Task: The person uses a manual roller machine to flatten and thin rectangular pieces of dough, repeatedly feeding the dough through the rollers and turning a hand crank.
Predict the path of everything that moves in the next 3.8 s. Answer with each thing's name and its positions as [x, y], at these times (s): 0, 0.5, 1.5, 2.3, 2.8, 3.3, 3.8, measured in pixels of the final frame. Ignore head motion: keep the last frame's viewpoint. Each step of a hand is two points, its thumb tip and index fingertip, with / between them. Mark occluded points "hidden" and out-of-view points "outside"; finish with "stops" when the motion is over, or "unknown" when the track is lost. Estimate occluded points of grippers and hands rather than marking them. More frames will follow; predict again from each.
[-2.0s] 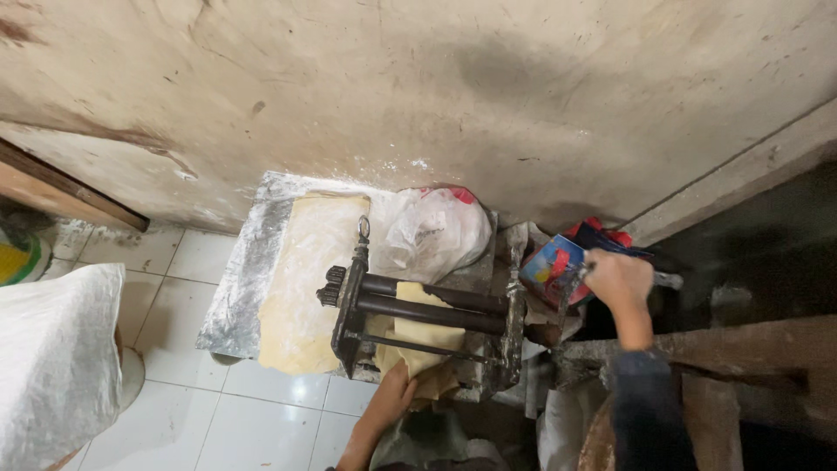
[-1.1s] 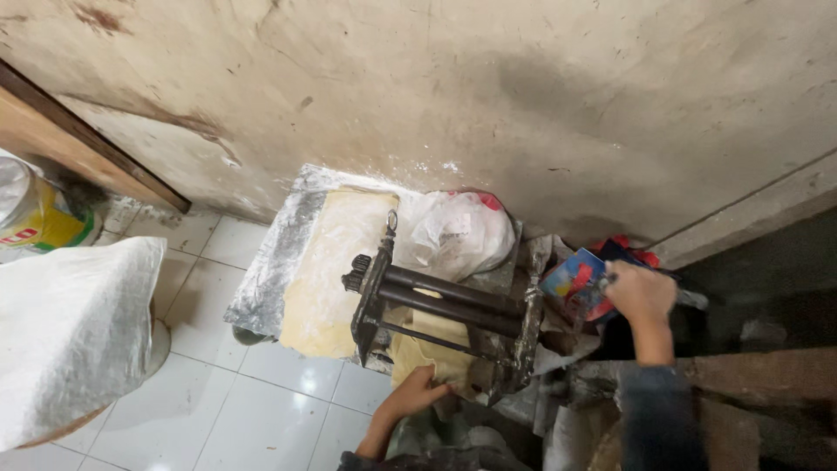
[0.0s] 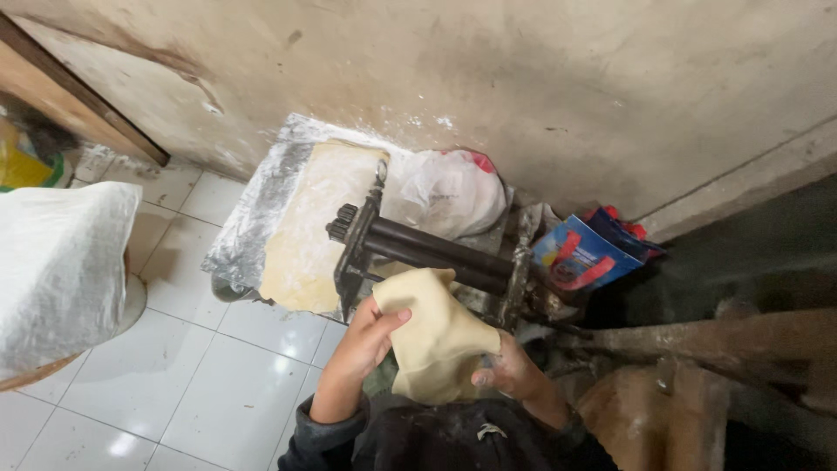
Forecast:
wide pale yellow dough sheet: [432, 332] [284, 286] [300, 219] [275, 176] [293, 215] [297, 228] [294, 232]
left hand: [407, 314]/[417, 288] [262, 242]/[275, 253] [260, 242]/[267, 244] [246, 141]/[255, 140] [262, 244]/[265, 248] [273, 263]/[268, 274] [274, 264]/[270, 263]
right hand: [474, 372]/[457, 331] [332, 258]/[322, 251] [308, 260]/[318, 251] [288, 156]/[298, 155] [298, 258]/[307, 260] [316, 268]/[321, 268] [306, 265]/[296, 268]

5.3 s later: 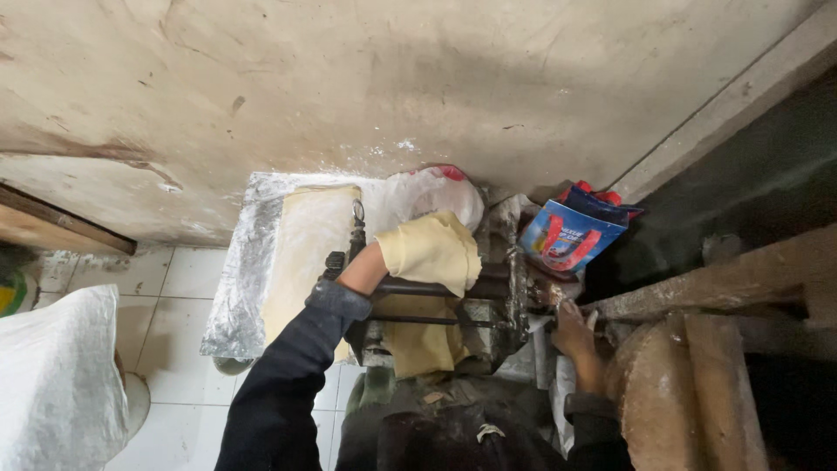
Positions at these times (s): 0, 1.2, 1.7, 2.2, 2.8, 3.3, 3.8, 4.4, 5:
metal hand crank of the dough roller: [560, 314] [544, 237] [545, 319] [593, 381] [544, 307] [546, 313] [597, 361] [555, 341] [541, 294]
wide pale yellow dough sheet: [432, 253] [426, 326] [428, 320] [424, 339] [425, 332] [428, 332] [424, 319] [431, 319] [417, 338]
left hand: [454, 286]/[457, 274] [421, 352]/[432, 355] [407, 329]/[410, 319] [421, 345]/[425, 333] [420, 356]/[425, 338] [433, 356]/[436, 341] [434, 341]/[434, 326] [419, 312]/[434, 304] [399, 372]/[414, 358]
right hand: [557, 319]/[565, 291] [547, 233]/[543, 231] [531, 335]/[551, 337] [554, 383]/[581, 391] [519, 305]/[536, 307] [522, 313]/[536, 314] [580, 365]/[596, 358] [536, 347]/[558, 349] [534, 285]/[536, 281]

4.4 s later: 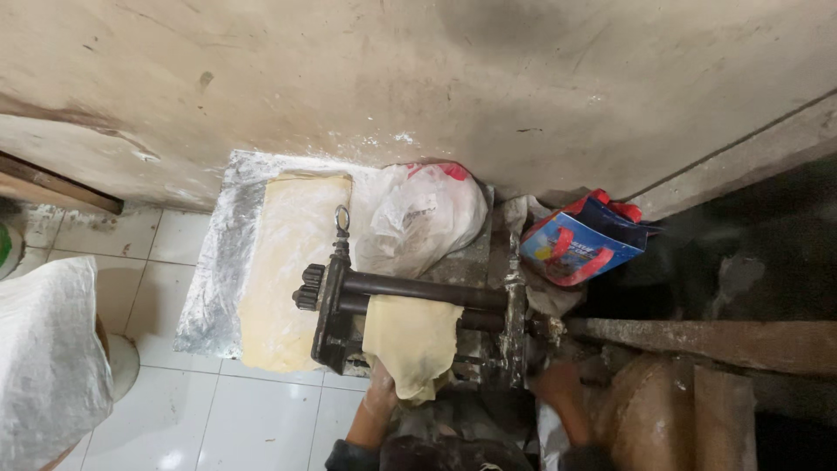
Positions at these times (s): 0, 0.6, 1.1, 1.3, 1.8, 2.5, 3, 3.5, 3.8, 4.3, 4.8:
metal hand crank of the dough roller: [544, 374] [535, 325] [609, 305] [540, 287] [618, 374] [588, 427] [497, 380] hidden hidden hidden hidden
wide pale yellow dough sheet: [412, 343] [396, 361] [393, 375] [389, 383] [382, 390] [384, 403] [290, 422] [90, 397] [109, 323] [270, 228] [284, 244]
left hand: [400, 334]/[418, 325] [373, 396]/[391, 380] [365, 420]/[375, 394] [363, 425]/[372, 398] [351, 447]/[360, 420] [348, 446]/[353, 432] [282, 416]/[296, 401] [148, 381]/[181, 358] [141, 316]/[179, 307] [268, 272]/[245, 244] [251, 308]/[251, 298]
right hand: [523, 378]/[546, 382] [529, 315]/[531, 310] [622, 286]/[620, 305] [536, 276]/[541, 281] [621, 349]/[628, 365] [579, 438]/[600, 436] [378, 447]/[389, 397] [161, 451]/[127, 438] [181, 326]/[186, 308] [359, 190]/[363, 187] [329, 215]/[339, 201]

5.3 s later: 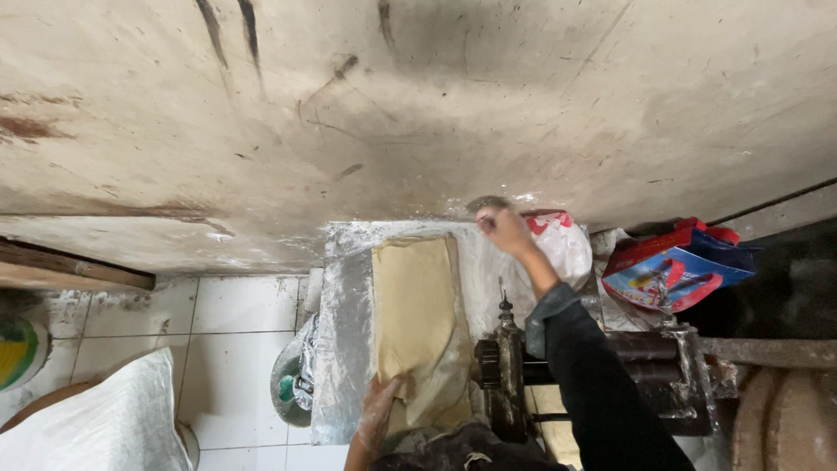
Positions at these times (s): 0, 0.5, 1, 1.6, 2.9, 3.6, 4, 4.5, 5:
wide pale yellow dough sheet: [413, 309] [414, 320] [414, 323] [413, 322] [413, 336] stops
left hand: [400, 374]/[397, 363] [419, 390]/[414, 376] [419, 389]/[418, 381] [399, 375]/[402, 378] [364, 441]/[372, 444] [421, 461]/[414, 455] outside [544, 435]/[536, 418] [533, 429]/[514, 400]
right hand: [482, 225]/[479, 223] [537, 257]/[540, 261] [514, 293]/[518, 290] [540, 262]/[537, 252] [383, 274]/[398, 246] [432, 456]/[427, 433] [580, 424]/[586, 404] [559, 377]/[553, 358] [560, 402]/[553, 386]

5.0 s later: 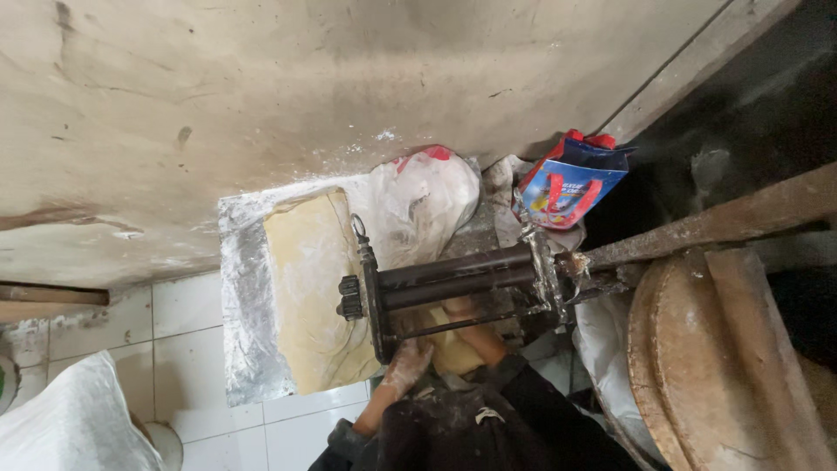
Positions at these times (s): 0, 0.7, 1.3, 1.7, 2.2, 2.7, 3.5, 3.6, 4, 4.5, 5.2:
metal hand crank of the dough roller: [582, 270] [582, 270] [606, 327] [663, 283] [556, 195] [545, 237] [550, 203] [554, 250] [640, 256] [590, 303] [594, 311]
narrow pale yellow dough sheet: [447, 340] [490, 328] [480, 243] [475, 244] [472, 310] [468, 312] [454, 312] [455, 306] [458, 310] [467, 304] [475, 305]
left hand: [432, 346]/[418, 326] [484, 330]/[478, 314] [477, 246]/[472, 228] [471, 254]/[465, 234] [479, 373]/[481, 363] [457, 321]/[458, 312] [428, 293]/[439, 286] [419, 290]/[436, 281] [420, 294]/[436, 285] [435, 287]/[446, 282] [440, 323]/[449, 312]
right hand: [446, 315]/[439, 302] [620, 266]/[613, 243] [610, 320]/[607, 320] [680, 258]/[673, 261] [551, 185]/[558, 190] [541, 229]/[548, 234] [540, 189]/[553, 201] [540, 237]/[554, 240] [640, 241]/[647, 254] [580, 300]/[593, 303] [573, 288]/[591, 304]

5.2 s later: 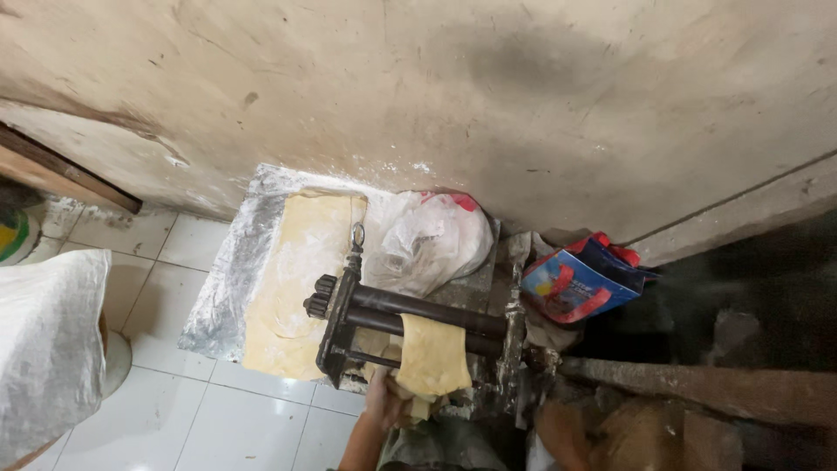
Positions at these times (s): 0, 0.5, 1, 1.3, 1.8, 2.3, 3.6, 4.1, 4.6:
metal hand crank of the dough roller: [544, 421] [553, 280] [601, 419] [546, 284] [605, 406] [534, 378] [549, 374] stops
narrow pale yellow dough sheet: [432, 360] [431, 360] [426, 373] [412, 375] [403, 368] [406, 366] [405, 378] [395, 381] [405, 383]
left hand: [390, 362]/[405, 354] [411, 392]/[411, 378] [407, 392]/[408, 379] [402, 398]/[403, 380] [399, 397]/[399, 376] [403, 402]/[403, 376] [400, 417]/[392, 398] [388, 429]/[380, 413] [375, 433]/[384, 414]
right hand: [534, 388]/[546, 412] [556, 266]/[569, 284] [609, 410]/[618, 430] [549, 267]/[562, 287] [621, 377]/[624, 406] [526, 373]/[535, 383] [434, 398]/[437, 378] [409, 353]/[408, 344] [397, 463]/[391, 456]

